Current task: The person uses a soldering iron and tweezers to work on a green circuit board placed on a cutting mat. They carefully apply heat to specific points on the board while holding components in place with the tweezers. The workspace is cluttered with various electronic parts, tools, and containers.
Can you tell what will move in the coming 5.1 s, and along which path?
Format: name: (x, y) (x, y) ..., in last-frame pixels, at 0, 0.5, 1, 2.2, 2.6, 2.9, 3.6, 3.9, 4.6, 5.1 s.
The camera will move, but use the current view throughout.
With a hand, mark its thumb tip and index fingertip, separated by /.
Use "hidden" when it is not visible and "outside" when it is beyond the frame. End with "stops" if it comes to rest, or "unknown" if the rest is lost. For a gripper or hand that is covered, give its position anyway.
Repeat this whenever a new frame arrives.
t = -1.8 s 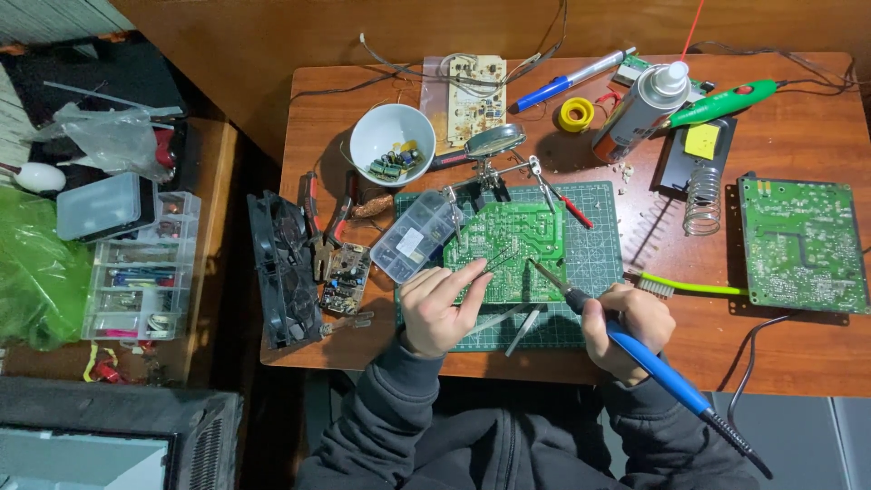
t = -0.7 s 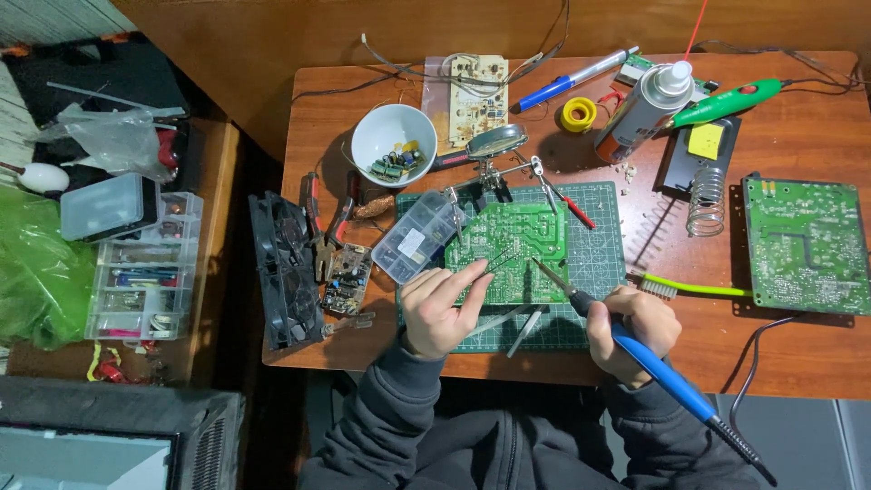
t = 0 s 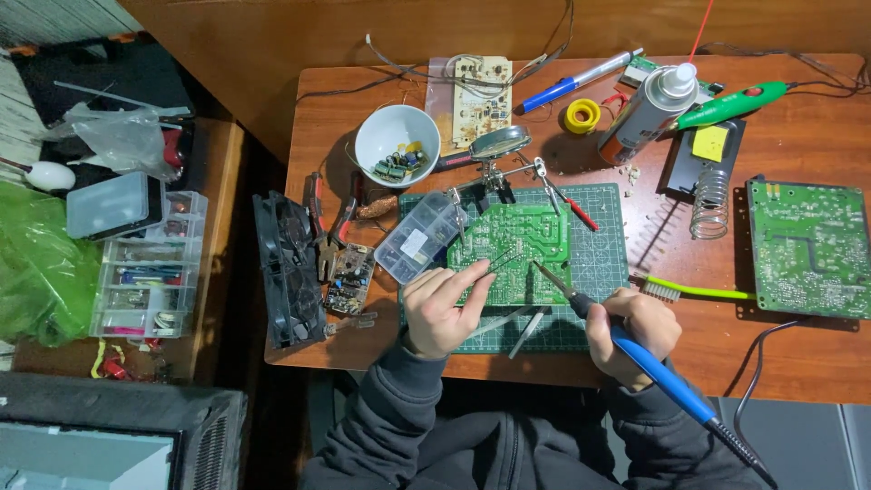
blue soldering iron: (642, 357) (642, 356) (644, 356) (643, 355) (644, 354) (644, 359) (654, 360) (656, 356) (696, 369) (684, 361)
black curved tweezers: (490, 268) (491, 269) (490, 269) (491, 269) (491, 268) (489, 269) (491, 268) (488, 269) (510, 288) (492, 280)
left hand: (492, 272)/(491, 262) (491, 273)/(491, 264) (492, 273)/(492, 264) (493, 272)/(492, 263) (491, 272)/(491, 263) (493, 272)/(492, 263) (492, 272)/(492, 263) (491, 274)/(491, 265) (507, 299)/(507, 282) (492, 285)/(488, 273)
right hand: (595, 299)/(596, 316) (593, 300)/(596, 318) (598, 297)/(599, 315) (601, 297)/(601, 316) (600, 299)/(601, 316) (595, 302)/(596, 319) (611, 306)/(610, 321) (617, 304)/(615, 319) (683, 329)/(662, 343) (657, 319)/(657, 327)

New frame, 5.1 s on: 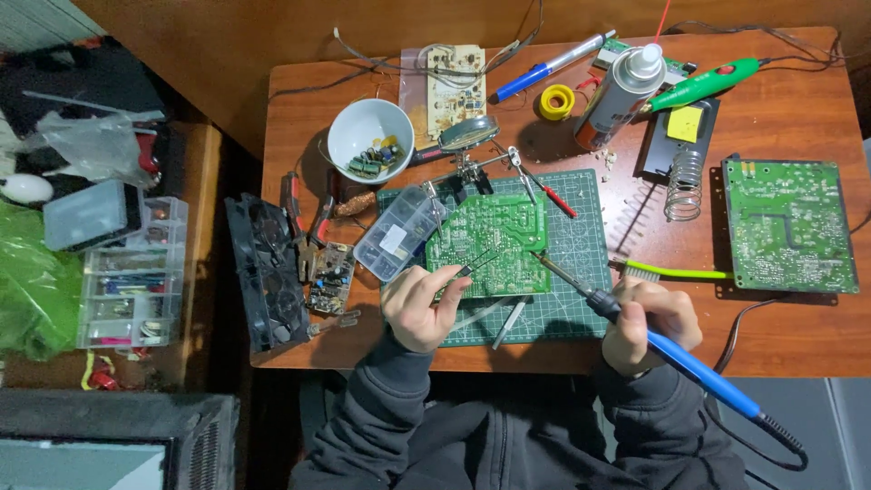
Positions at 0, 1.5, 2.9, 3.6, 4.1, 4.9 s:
blue soldering iron: (659, 343) (704, 321) (695, 333) (692, 334) (690, 333) (693, 326)
black curved tweezers: (465, 272) (558, 283) (555, 282) (553, 284) (556, 285) (480, 275)
left hand: (466, 278)/(462, 265) (550, 290)/(567, 280) (551, 282)/(559, 283) (552, 283)/(562, 281) (552, 282)/(566, 282) (482, 274)/(481, 265)
right hand: (631, 303)/(632, 311) (669, 286)/(668, 297) (658, 292)/(660, 302) (654, 290)/(654, 300) (652, 288)/(651, 298) (676, 287)/(681, 295)

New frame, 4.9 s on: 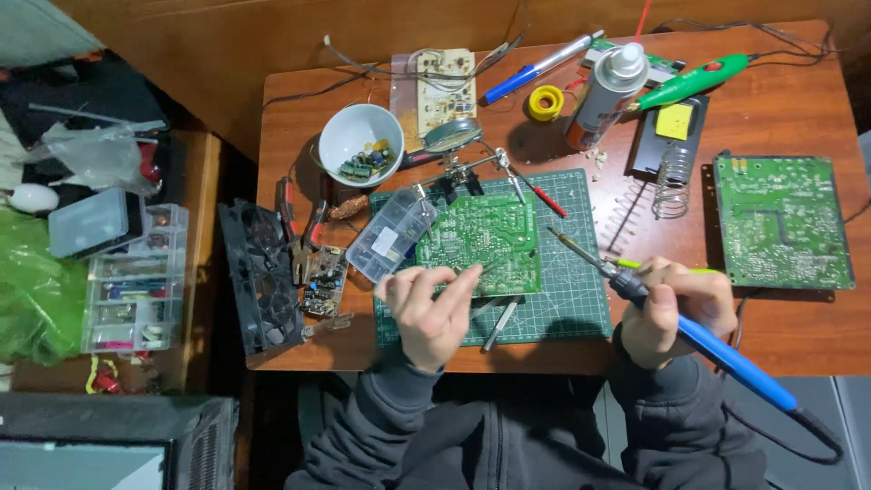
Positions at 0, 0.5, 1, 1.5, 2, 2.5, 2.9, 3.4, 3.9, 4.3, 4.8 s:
blue soldering iron: (685, 327) (662, 336) (654, 331) (653, 333) (640, 330) (634, 316) (617, 322) (616, 341) (621, 346) (621, 343) (648, 336)
black curved tweezers: (471, 275) (461, 261) (465, 263) (462, 265) (450, 260) (444, 256) (451, 257) (441, 257) (436, 262) (437, 264) (443, 268)
left hand: (473, 274)/(472, 265) (457, 266)/(458, 256) (460, 268)/(462, 258) (452, 272)/(453, 261) (449, 267)/(446, 251) (446, 267)/(444, 250) (446, 269)/(445, 251) (436, 264)/(437, 250) (435, 270)/(434, 258) (439, 267)/(438, 259) (440, 274)/(441, 263)
right hand: (667, 287)/(672, 295) (629, 296)/(634, 292) (617, 290)/(624, 290) (616, 295)/(621, 293) (602, 291)/(609, 289) (603, 283)/(610, 278) (580, 284)/(591, 291) (579, 308)/(588, 312) (587, 312)/(591, 325) (582, 304)/(586, 319) (612, 294)/(620, 305)

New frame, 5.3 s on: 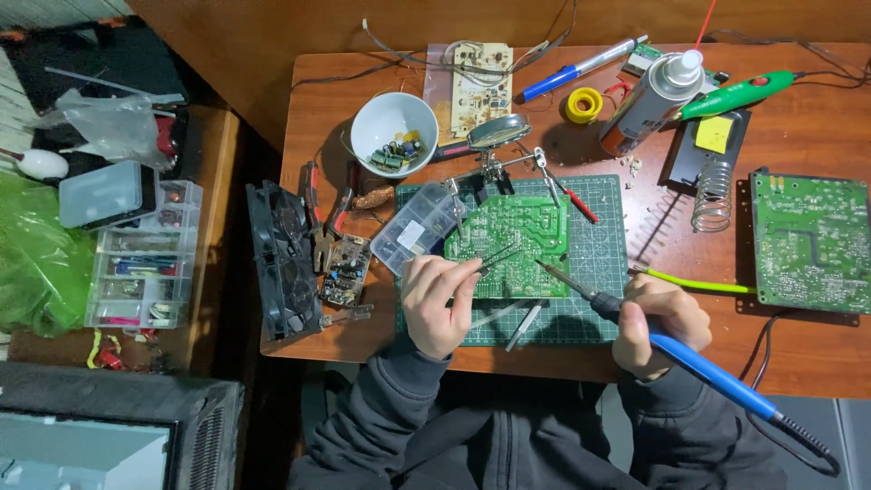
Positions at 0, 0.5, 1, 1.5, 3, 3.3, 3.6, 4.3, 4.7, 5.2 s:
blue soldering iron: (668, 346) (679, 338) (655, 337) (648, 340) (660, 334) (664, 336) (663, 338) (669, 340) (668, 337) (662, 338)
black curved tweezers: (483, 263) (485, 260) (465, 254) (463, 254) (449, 257) (454, 257) (453, 258) (462, 267) (474, 266) (482, 262)
left hand: (475, 272)/(479, 262) (478, 268)/(482, 258) (458, 261)/(463, 253) (457, 262)/(462, 252) (439, 267)/(443, 256) (443, 268)/(447, 257) (445, 270)/(448, 260) (460, 275)/(460, 263) (470, 271)/(471, 262) (480, 271)/(479, 260)
right hand: (629, 304)/(635, 313) (640, 292)/(643, 299) (614, 289)/(616, 305) (605, 290)/(607, 306) (623, 295)/(630, 303) (624, 294)/(629, 304) (624, 294)/(630, 304) (629, 296)/(634, 304) (630, 293)/(636, 303) (621, 298)/(628, 305)

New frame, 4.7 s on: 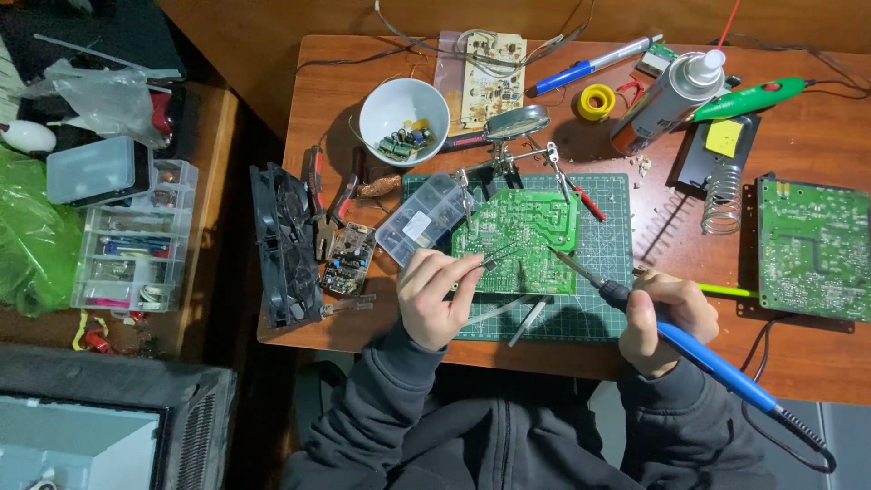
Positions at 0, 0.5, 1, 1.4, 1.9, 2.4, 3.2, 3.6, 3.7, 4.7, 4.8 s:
blue soldering iron: (676, 338) (671, 339) (676, 342) (674, 342) (664, 338) (658, 340) (647, 342) (644, 340) (644, 340) (637, 336) (638, 336)
black curved tweezers: (483, 260) (491, 257) (495, 256) (494, 257) (495, 258) (499, 259) (501, 258) stops
left hand: (479, 265)/(481, 256) (489, 266)/(488, 254) (493, 263)/(492, 252) (491, 266)/(490, 254) (493, 265)/(495, 258) (498, 267)/(500, 257) stops
right hand: (640, 293)/(645, 303) (631, 298)/(637, 305) (638, 296)/(643, 308) (632, 295)/(640, 305) (625, 285)/(625, 299) (616, 286)/(617, 300) (607, 290)/(605, 301) (602, 288)/(602, 299) (602, 288)/(600, 298) (595, 286)/(594, 294) (594, 283)/(593, 293)

